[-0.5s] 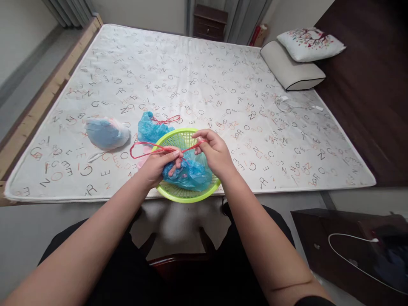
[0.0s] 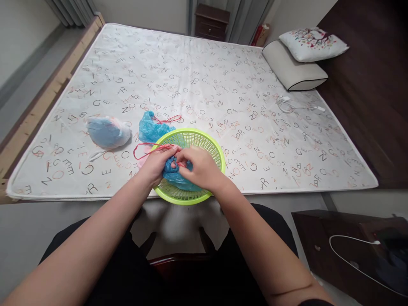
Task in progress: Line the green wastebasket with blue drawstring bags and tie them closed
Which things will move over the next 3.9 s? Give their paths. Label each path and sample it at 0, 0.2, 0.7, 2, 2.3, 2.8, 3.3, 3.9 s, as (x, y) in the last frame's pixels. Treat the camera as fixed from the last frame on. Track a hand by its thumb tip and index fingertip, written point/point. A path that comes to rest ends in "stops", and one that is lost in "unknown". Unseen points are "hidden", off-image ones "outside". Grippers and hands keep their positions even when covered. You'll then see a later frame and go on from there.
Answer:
filled blue drawstring bag: (181, 176) (179, 176) (185, 174) (186, 172) (189, 173) (190, 163) (187, 164) (187, 172)
left hand: (181, 147)/(181, 154) (179, 145)/(179, 148) (180, 146)/(179, 151) (171, 142)/(174, 143) (183, 150)/(183, 151) (170, 139)/(172, 145) (163, 141)/(168, 142) (173, 147)/(174, 142)
right hand: (182, 165)/(180, 166) (181, 169)/(180, 171) (188, 155)/(182, 152) (184, 153)/(182, 147) (186, 146)/(181, 149) (233, 123)/(221, 132) (213, 136)/(210, 145) (190, 179)/(183, 164)

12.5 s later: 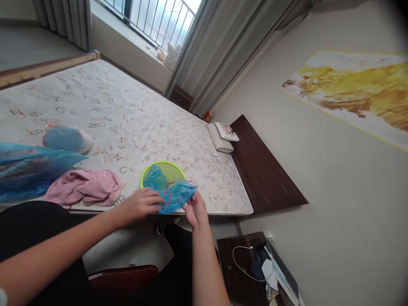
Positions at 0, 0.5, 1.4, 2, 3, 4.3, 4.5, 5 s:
empty blue drawstring bag: (170, 190) (174, 211) (183, 205) (179, 203) (176, 201) (174, 203) (176, 201) (177, 206)
left hand: (156, 206)/(161, 211) (154, 210)/(156, 197) (172, 205)/(166, 208) (179, 244)/(180, 251) (174, 215)/(165, 204) (172, 210)/(163, 211) (168, 203)/(156, 204) (168, 190)/(162, 189)
right hand: (195, 190)/(193, 190) (196, 205)/(197, 190) (203, 193)/(201, 190) (181, 201)/(184, 190) (192, 198)/(189, 194) (173, 217)/(179, 196) (193, 209)/(190, 201) (194, 208)/(198, 191)

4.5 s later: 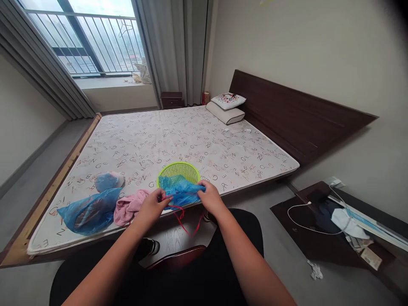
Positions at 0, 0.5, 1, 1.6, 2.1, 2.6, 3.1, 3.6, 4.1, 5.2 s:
empty blue drawstring bag: (180, 192) (176, 197) (171, 203) (182, 184) (176, 182) (176, 192) (176, 183) (173, 200) (179, 201) hidden
green plastic wastebasket: (179, 180) (179, 180) (179, 180) (179, 180) (179, 180) (179, 180) (179, 180) (171, 200) (177, 204) hidden
left hand: (172, 197)/(164, 201) (163, 187)/(161, 189) (166, 185)/(166, 183) (141, 184)/(147, 177) (147, 177)/(146, 177) (152, 192)/(150, 190) (155, 175)/(154, 172) (153, 182)/(154, 185) unknown
right hand: (200, 193)/(195, 187) (191, 193)/(191, 177) (177, 204)/(180, 184) (221, 180)/(218, 172) (210, 178)/(211, 176) (204, 188)/(203, 188) (196, 174)/(195, 167) (192, 176)/(191, 174) (190, 175)/(192, 174) (123, 181)/(123, 171)

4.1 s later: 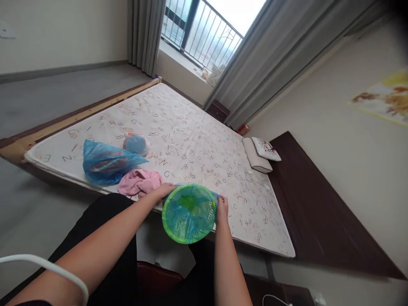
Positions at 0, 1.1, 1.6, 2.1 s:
empty blue drawstring bag: (190, 212) hidden hidden (190, 196)
green plastic wastebasket: (189, 214) hidden hidden (178, 198)
blue and pink plush toy: (136, 144) (136, 144) (135, 146) (173, 126)
right hand: (219, 198)/(217, 197) (166, 161)/(171, 152) (133, 143)/(134, 143) (179, 130)/(178, 131)

